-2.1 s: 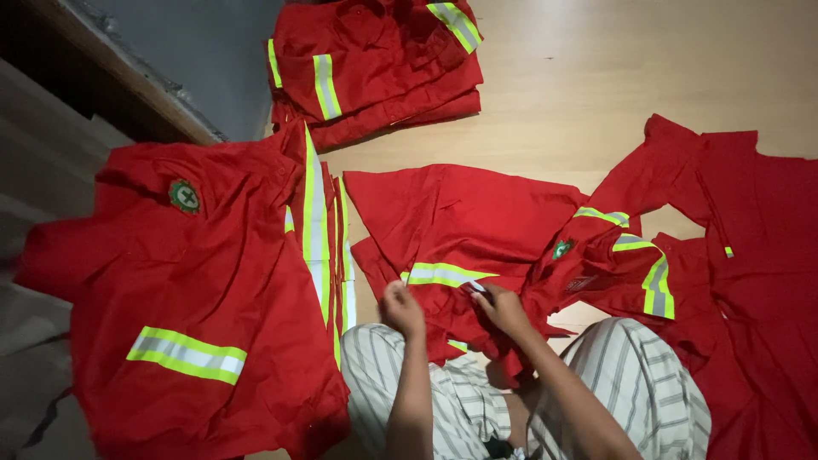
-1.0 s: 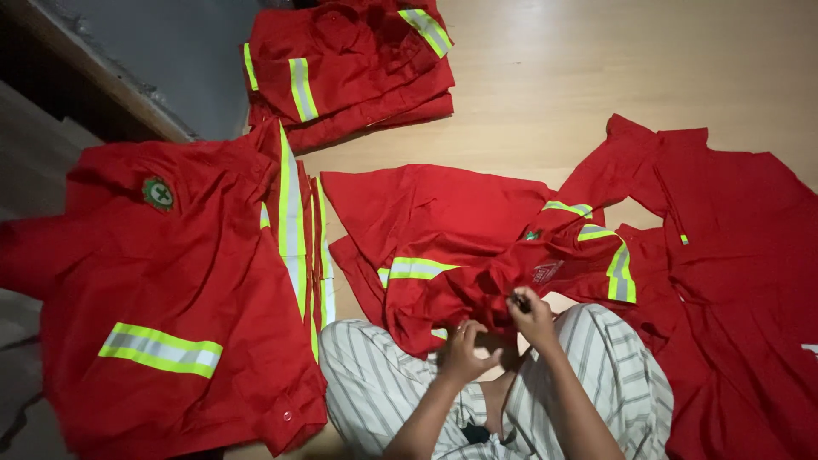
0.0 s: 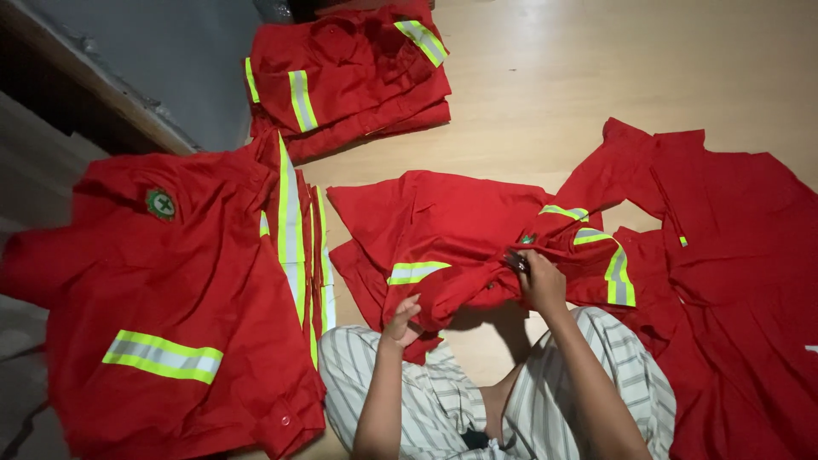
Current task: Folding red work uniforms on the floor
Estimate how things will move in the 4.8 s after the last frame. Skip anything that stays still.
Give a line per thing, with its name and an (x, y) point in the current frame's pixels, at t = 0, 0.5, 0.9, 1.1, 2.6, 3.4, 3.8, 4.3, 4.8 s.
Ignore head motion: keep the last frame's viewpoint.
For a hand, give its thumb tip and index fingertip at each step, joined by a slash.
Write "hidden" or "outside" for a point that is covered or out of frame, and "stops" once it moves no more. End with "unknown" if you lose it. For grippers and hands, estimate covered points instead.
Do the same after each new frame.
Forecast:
small black thread snips: (518, 262) (526, 263) (528, 288) (495, 306) (491, 306) (494, 306) (495, 307) (496, 308) (513, 305)
left hand: (425, 306)/(430, 290) (411, 267)/(422, 263) (421, 262)/(423, 270) (441, 266)/(439, 274) (471, 292)/(468, 291) (475, 297)/(473, 294) (476, 296)/(473, 293) (476, 297)/(473, 293) (478, 297)/(445, 292)
right hand: (522, 271)/(520, 255) (519, 266)/(523, 255) (522, 284)/(529, 283) (482, 307)/(491, 301) (484, 310)/(492, 304) (487, 307)/(489, 304) (489, 307)/(492, 304) (488, 308)/(491, 306) (502, 297)/(503, 289)

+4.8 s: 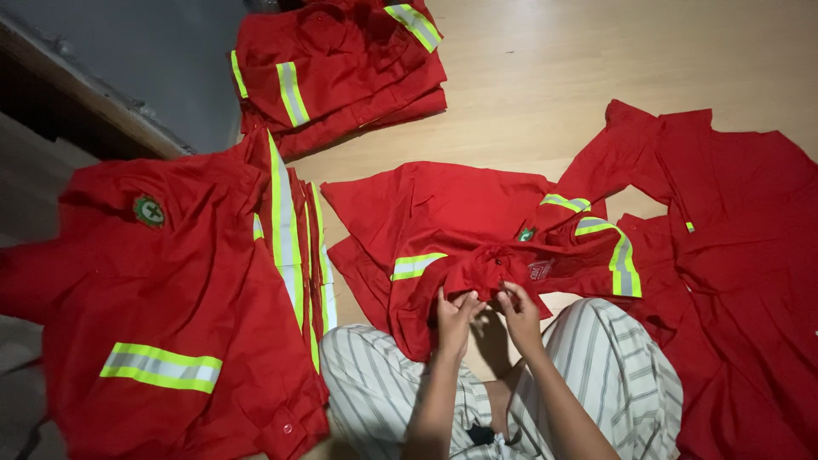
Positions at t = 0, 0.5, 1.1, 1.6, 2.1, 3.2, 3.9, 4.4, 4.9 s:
small black thread snips: (513, 299) (501, 302) (502, 303) (503, 302) (502, 302) (495, 318) (496, 316) (499, 315) (524, 310)
left hand: (477, 292)/(443, 287) (483, 297)/(478, 284) (477, 295)/(477, 295) (480, 299)/(476, 293) (481, 295)/(480, 294) (477, 297)/(476, 298) (470, 297)/(471, 296) (480, 284)/(464, 280) (489, 287)/(487, 275)
right hand: (501, 292)/(501, 283) (483, 298)/(483, 295) (484, 297)/(485, 293) (485, 297)/(488, 291) (484, 297)/(487, 292) (495, 302)/(493, 330) (497, 303)/(485, 319) (503, 304)/(489, 305) (504, 301)/(509, 290)

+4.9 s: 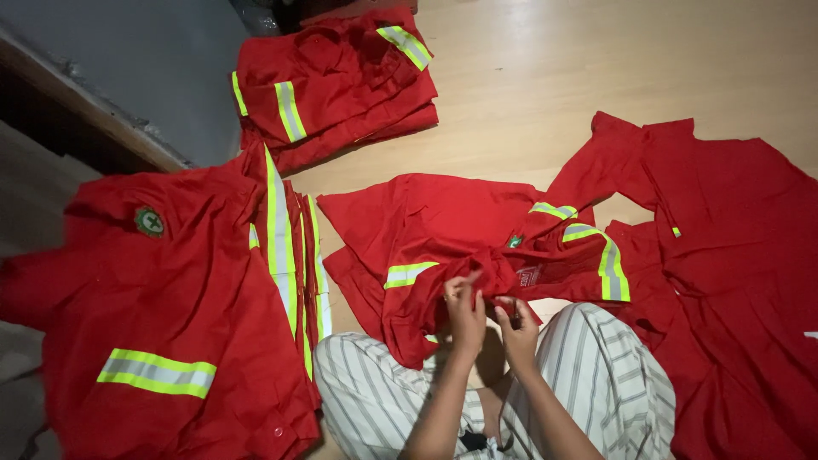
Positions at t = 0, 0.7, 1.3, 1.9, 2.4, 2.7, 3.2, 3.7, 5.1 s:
small black thread snips: (515, 314) (528, 298) (527, 302) (519, 314) (523, 313) (522, 315) (522, 314) (522, 314) (525, 306)
left hand: (480, 292)/(478, 280) (503, 329)/(495, 320) (487, 316)/(487, 314) (481, 308)/(484, 316) (484, 312)/(486, 320) (484, 314)/(486, 323) (482, 314)/(485, 320) (484, 316)/(487, 320) (486, 300)/(480, 293)
right hand: (496, 306)/(500, 295) (523, 294)/(524, 316) (524, 294)/(520, 304) (501, 303)/(507, 309) (492, 301)/(510, 306) (493, 307)/(509, 312) (494, 309)/(508, 314) (492, 308)/(508, 313) (510, 304)/(508, 306)

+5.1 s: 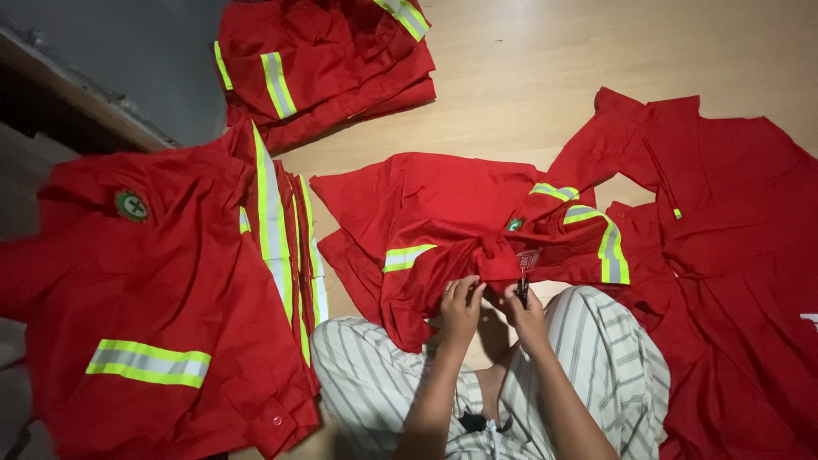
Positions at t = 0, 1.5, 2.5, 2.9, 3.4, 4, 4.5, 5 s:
red work jacket with reflective stripes: (465, 238) (467, 237) (465, 237) (466, 238) (471, 240) (478, 243) (479, 251) (482, 252)
small black thread snips: (523, 290) (486, 316) (497, 304) (504, 314) (527, 287) (601, 251) (574, 262) (556, 265)
left hand: (483, 285)/(478, 277) (468, 289)/(471, 286) (451, 291)/(457, 291) (439, 296)/(431, 280) (439, 282)/(440, 291) (448, 326)/(460, 309) (491, 336)/(472, 315) (465, 301)/(460, 302)
right hand: (507, 288)/(506, 290) (487, 300)/(471, 318) (501, 294)/(487, 308) (493, 318)/(500, 305) (502, 284)/(500, 286) (585, 245)/(582, 237) (560, 256)/(561, 248) (533, 264)/(540, 251)

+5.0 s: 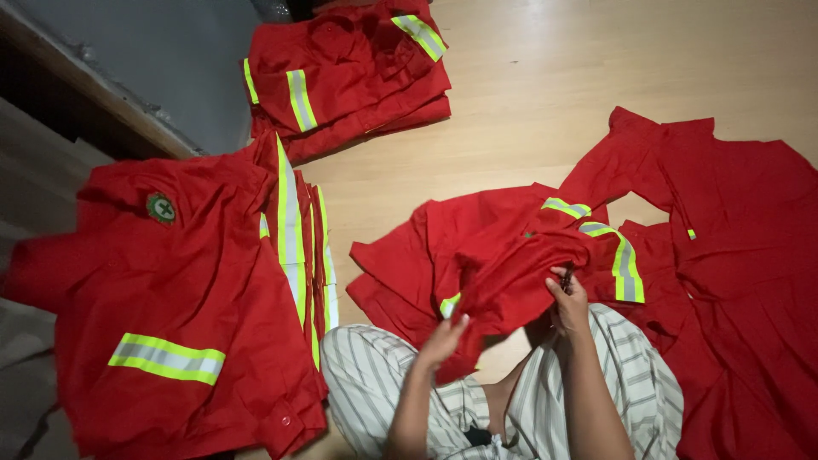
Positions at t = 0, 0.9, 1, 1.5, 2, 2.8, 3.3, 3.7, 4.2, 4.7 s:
red work jacket with reflective stripes: (493, 264) (490, 255) (489, 255) stops
small black thread snips: (566, 280) (553, 273) (560, 275) (523, 286) (506, 293) (509, 295) stops
left hand: (475, 312)/(470, 313) (471, 311)/(464, 303) (485, 325)/(474, 311) (478, 282)/(479, 273) (467, 258)/(470, 258) (491, 295)/(484, 283) (481, 288)/(480, 287) (484, 297)/(479, 282) (478, 289)/(478, 288) (488, 294)/(485, 284)
right hand: (543, 278)/(551, 266) (535, 274)/(533, 262) (542, 277)/(540, 266) (502, 285)/(502, 273) (484, 298)/(490, 286) (483, 296)/(488, 288) (483, 300)/(485, 289) (483, 302)/(487, 291) (484, 301)/(487, 291) (490, 295)/(488, 290)

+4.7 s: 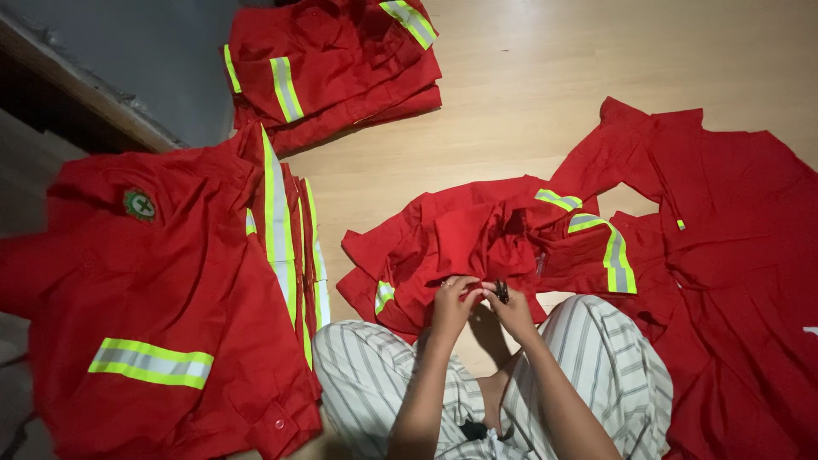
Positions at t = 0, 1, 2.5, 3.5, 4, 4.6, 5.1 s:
small black thread snips: (502, 293) (503, 290) (481, 302) (483, 302) (507, 288) (503, 291) (495, 294)
left hand: (480, 289)/(478, 279) (473, 286)/(471, 279) (464, 282)/(465, 282) (461, 288)/(459, 288) (412, 278)/(424, 284) (472, 295)/(468, 291) (476, 291)/(465, 285)
right hand: (482, 290)/(481, 285) (486, 288)/(481, 282) (477, 280)/(475, 316) (476, 284)/(478, 310) (484, 288)/(490, 283) (481, 287)/(486, 283) (473, 293)/(473, 287)

